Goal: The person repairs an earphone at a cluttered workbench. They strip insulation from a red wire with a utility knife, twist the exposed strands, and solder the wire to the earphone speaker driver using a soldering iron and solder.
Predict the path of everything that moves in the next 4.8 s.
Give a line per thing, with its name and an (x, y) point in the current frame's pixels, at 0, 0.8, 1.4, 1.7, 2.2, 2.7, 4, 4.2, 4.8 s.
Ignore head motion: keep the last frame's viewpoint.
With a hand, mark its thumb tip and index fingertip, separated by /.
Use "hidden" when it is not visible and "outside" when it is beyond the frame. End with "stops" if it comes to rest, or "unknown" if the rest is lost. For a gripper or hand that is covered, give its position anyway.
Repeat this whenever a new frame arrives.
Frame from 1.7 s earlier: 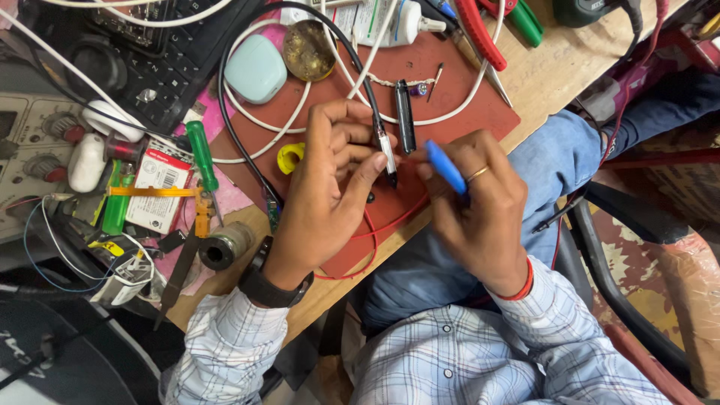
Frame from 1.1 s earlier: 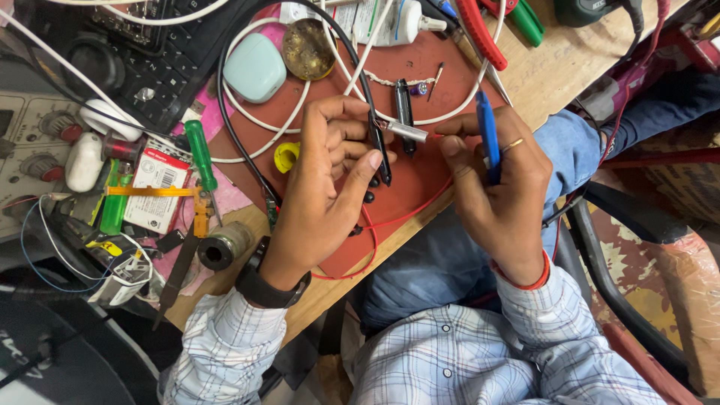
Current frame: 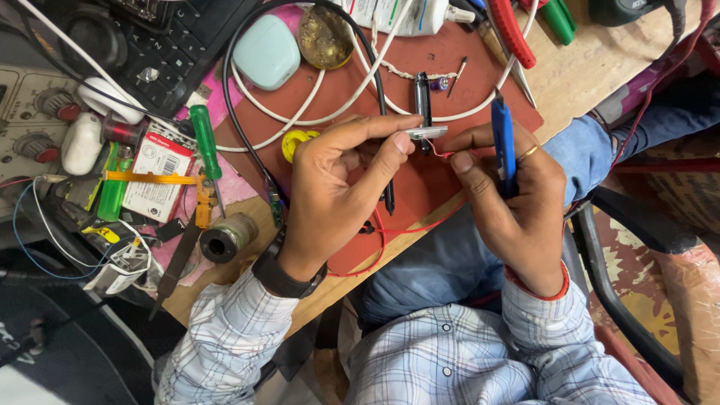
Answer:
blue utility knife: (504, 142) (492, 121) (505, 138) (516, 134) (517, 134) (510, 133) (498, 145) (501, 147) (506, 151)
red earphone wire: (434, 224) (427, 217) (428, 219) (432, 213) (436, 214) (436, 217) (448, 240) (451, 235) (448, 224)
left hand: (401, 144)/(413, 118) (402, 143)/(413, 128) (400, 140)/(403, 129) (401, 139)/(403, 131) (404, 140)/(406, 128) (429, 160)/(426, 140) (435, 167)/(443, 154) (451, 182)/(445, 156) (448, 181)/(448, 148)
right hand: (459, 159)/(462, 145) (445, 134)/(451, 126) (441, 153)/(459, 145) (449, 158)/(465, 148) (457, 156)/(468, 149) (457, 153)/(461, 148) (459, 163)/(468, 160) (458, 164)/(469, 164) (463, 169)/(471, 162)

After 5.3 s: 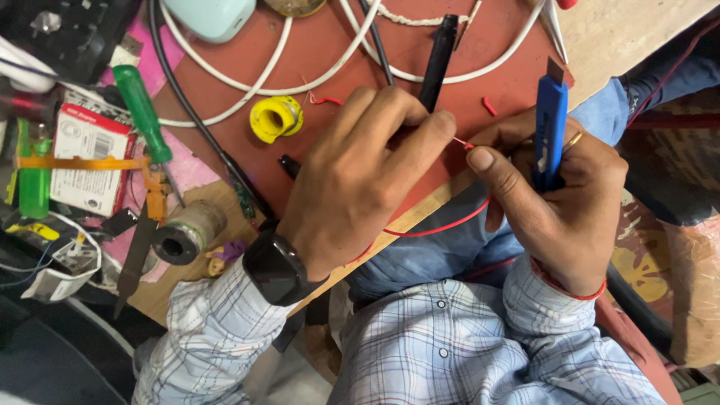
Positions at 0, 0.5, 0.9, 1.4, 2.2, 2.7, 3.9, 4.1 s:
red earphone wire: (459, 224) (457, 217) (458, 219) (456, 219) (464, 214) (468, 215) (469, 205) (467, 199)
left hand: (425, 148)/(441, 117) (413, 148)/(440, 104) (416, 152)/(440, 110) (432, 156)/(452, 114) (442, 152)/(464, 130) (438, 152)/(465, 118) (427, 145)/(449, 108) (423, 135)/(447, 108)
right hand: (480, 157)/(489, 146) (479, 149)/(491, 137) (475, 144)/(489, 134) (473, 139)/(485, 126) (477, 134)/(487, 129) (482, 143)/(493, 134) (485, 143)/(497, 129) (484, 145)/(500, 128)

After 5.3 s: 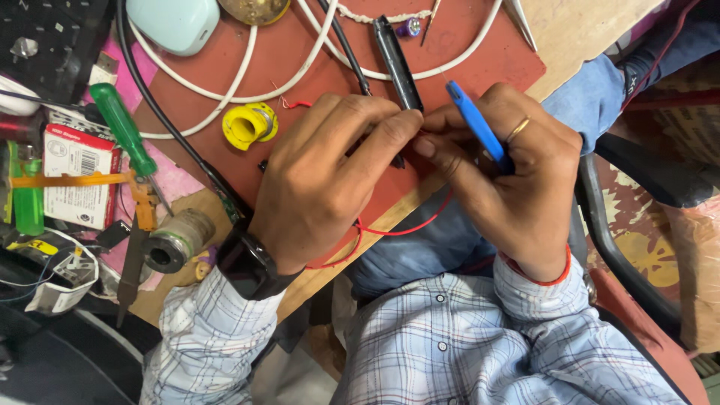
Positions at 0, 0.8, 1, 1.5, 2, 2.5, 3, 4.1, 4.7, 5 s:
blue utility knife: (481, 128) (483, 142) (658, 190) (570, 141) (568, 147) (570, 147) (650, 225) outside outside (719, 274)
red earphone wire: (428, 222) (425, 217) (484, 237) (456, 242) (452, 246) (451, 250) (462, 286) (533, 242) (532, 264) (466, 293)
small black cable clip: (358, 224) (377, 215) (381, 213) (376, 223) (376, 223) (376, 223) (376, 223) (469, 227) (466, 247) hidden
left hand: (395, 147)/(410, 112) (416, 153)/(430, 140) (380, 131)/(406, 109) (380, 136)/(398, 104) (396, 121)/(380, 122) (387, 117)/(370, 112) (389, 254)/(387, 246) (456, 280)/(433, 240) (453, 290)/(454, 279) (425, 345)/(418, 336)
right hand: (426, 145)/(434, 119) (456, 168)/(457, 147) (514, 182)/(526, 168) (471, 166)/(487, 147) (468, 175)/(487, 155) (467, 176)/(490, 160) (500, 229)/(516, 219) (594, 195)/(603, 197) (613, 220)/(626, 220) (545, 245)/(568, 243)

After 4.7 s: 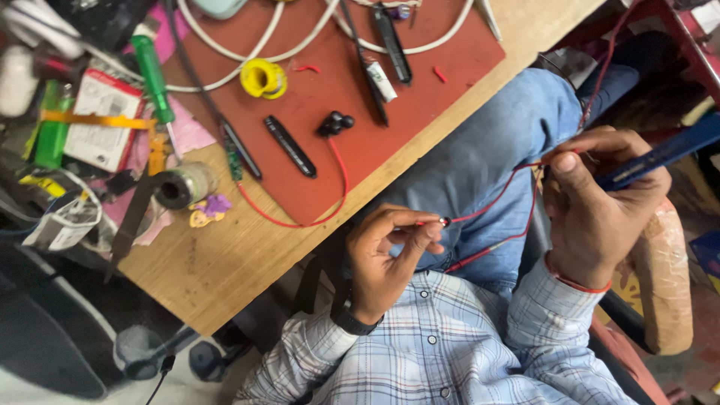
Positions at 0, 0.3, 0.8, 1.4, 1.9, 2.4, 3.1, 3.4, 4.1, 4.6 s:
blue utility knife: (664, 158) (622, 157) (388, 191) (435, 144) (402, 143) (452, 128) (405, 140) (417, 129) (428, 153) (405, 137)
red earphone wire: (497, 198) (442, 202) (295, 229) (340, 167) (355, 181) (338, 179) (345, 187) (335, 184) (344, 188) (345, 185)
left hand: (432, 228)/(433, 219) (406, 251)/(401, 244) (258, 172)/(265, 172) (331, 175)/(327, 161) (344, 191)/(345, 175) (331, 187)/(328, 173) (333, 190)/(329, 181) (323, 186)/(322, 177) (335, 192)/(332, 185) (333, 193)/(333, 186)
right hand: (557, 152)/(569, 156) (503, 155)/(521, 157) (332, 216)/(341, 198) (365, 162)/(367, 151) (364, 167)/(367, 175) (386, 158)/(387, 154) (356, 184)/(360, 180) (361, 173)/(367, 168) (353, 183)/(364, 174) (351, 178)/(360, 174)

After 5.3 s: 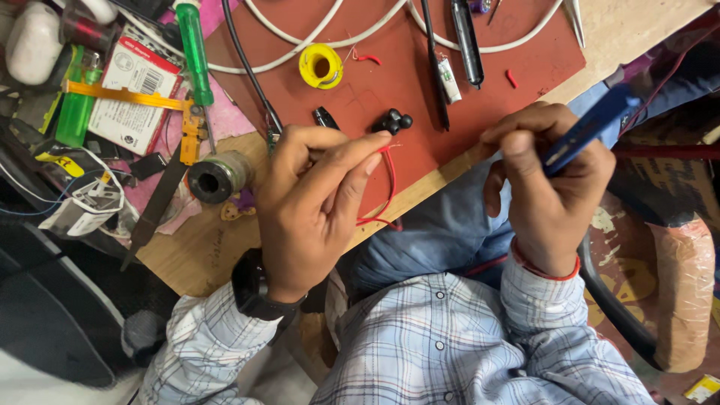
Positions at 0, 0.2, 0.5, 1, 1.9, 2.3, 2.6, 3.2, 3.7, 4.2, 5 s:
blue utility knife: (591, 126) (573, 119) (429, 143) (501, 156) (515, 169) (564, 26) (554, 46) stops
red earphone wire: (381, 149) (383, 145) (377, 142) (385, 166) (441, 170) (446, 169) (439, 165) (444, 157) (458, 163) (472, 148) (466, 143)
small round speaker driver: (380, 126) (380, 126) (396, 134) (422, 147) (436, 156) (440, 158) (437, 156) (440, 150) (448, 147) (455, 143) (449, 145)
left hand: (373, 157)/(378, 136) (369, 151)/(367, 135) (367, 148)/(361, 135) (401, 166)/(405, 148) (440, 174)/(441, 164) (437, 171)/(436, 168) (433, 170)/(433, 163) (435, 163)/(432, 157) (452, 167)/(454, 160) (460, 149)/(463, 137) (457, 144)/(463, 132)
right hand: (514, 125)/(503, 133) (497, 131)/(511, 117) (424, 140)/(418, 102) (441, 152)/(441, 130) (455, 166)/(463, 138) (575, 51)/(599, 5) (576, 96)/(608, 68) (460, 155)/(489, 142) (465, 153)/(486, 130) (492, 144)/(512, 123) (475, 151)/(497, 132)

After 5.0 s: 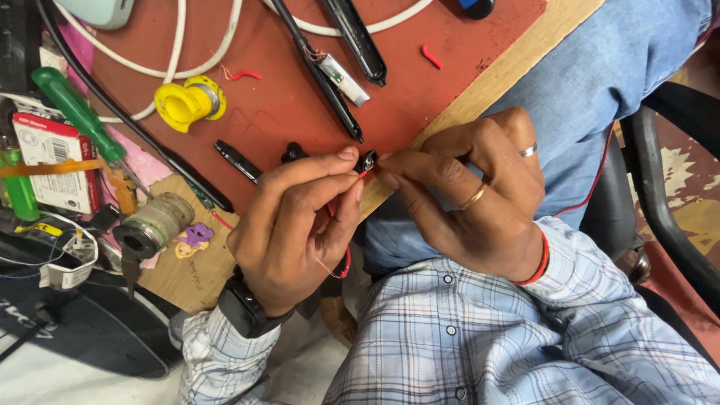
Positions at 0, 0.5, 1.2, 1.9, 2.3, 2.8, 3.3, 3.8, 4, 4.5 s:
red earphone wire: (362, 174) (362, 181) (356, 182) (361, 178) (363, 178) (360, 186) (353, 196) (357, 197) stops
small round speaker driver: (367, 161) (357, 168) (359, 163) (361, 160) (365, 159) (365, 163) (354, 168) (351, 167) (354, 165) (358, 164)
left hand: (354, 175)/(345, 168) (351, 184)/(342, 177) (348, 191)/(333, 184) (351, 185)/(337, 176) (352, 183)/(338, 174) (348, 187)/(334, 180) (345, 200)/(328, 186) (347, 204)/(327, 188) (349, 201)/(329, 186) (352, 200)/(333, 186)
right hand: (390, 171)/(396, 155) (385, 178)/(375, 154) (391, 173)/(393, 153) (461, 128)/(480, 126) (498, 155)/(503, 157) (462, 180)/(472, 163) (373, 196)/(379, 166) (379, 196)/(382, 174) stops

